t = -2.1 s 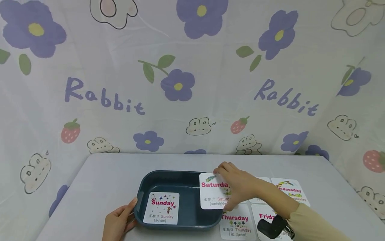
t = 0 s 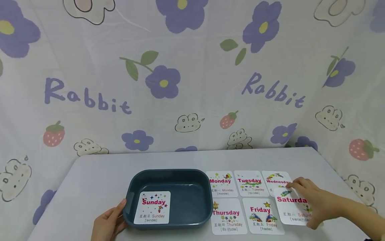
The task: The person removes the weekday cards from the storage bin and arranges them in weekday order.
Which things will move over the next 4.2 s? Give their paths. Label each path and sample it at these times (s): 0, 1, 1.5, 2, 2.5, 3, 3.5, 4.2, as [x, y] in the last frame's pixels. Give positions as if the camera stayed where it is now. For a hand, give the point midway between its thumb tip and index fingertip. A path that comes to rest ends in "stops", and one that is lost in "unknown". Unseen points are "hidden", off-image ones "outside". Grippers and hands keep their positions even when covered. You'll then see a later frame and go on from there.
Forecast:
Saturday card: [295, 206] [294, 215] stops
right hand: [287, 199] [287, 208] [289, 208] [274, 193] [262, 189] [236, 180] [205, 179] [183, 192]

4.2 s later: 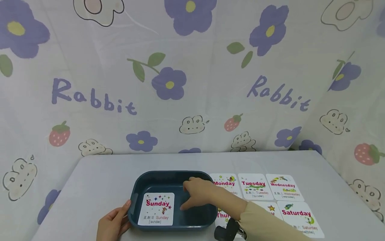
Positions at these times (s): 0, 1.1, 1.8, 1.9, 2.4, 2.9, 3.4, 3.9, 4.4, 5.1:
right hand: [187, 194] [163, 202] [163, 199] [163, 198] [162, 199] [161, 201] stops

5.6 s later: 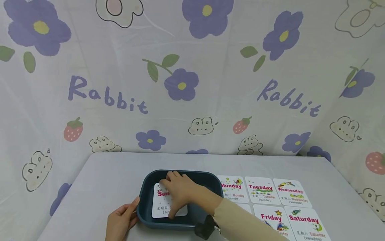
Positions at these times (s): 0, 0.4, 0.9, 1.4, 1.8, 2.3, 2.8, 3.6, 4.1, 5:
Sunday card: [170, 199] [173, 198] [187, 194] [218, 196] [240, 204] [257, 207] [256, 225] outside outside outside
right hand: [170, 193] [172, 190] [185, 188] [213, 189] [232, 197] [246, 199] [244, 216] [235, 235] outside outside

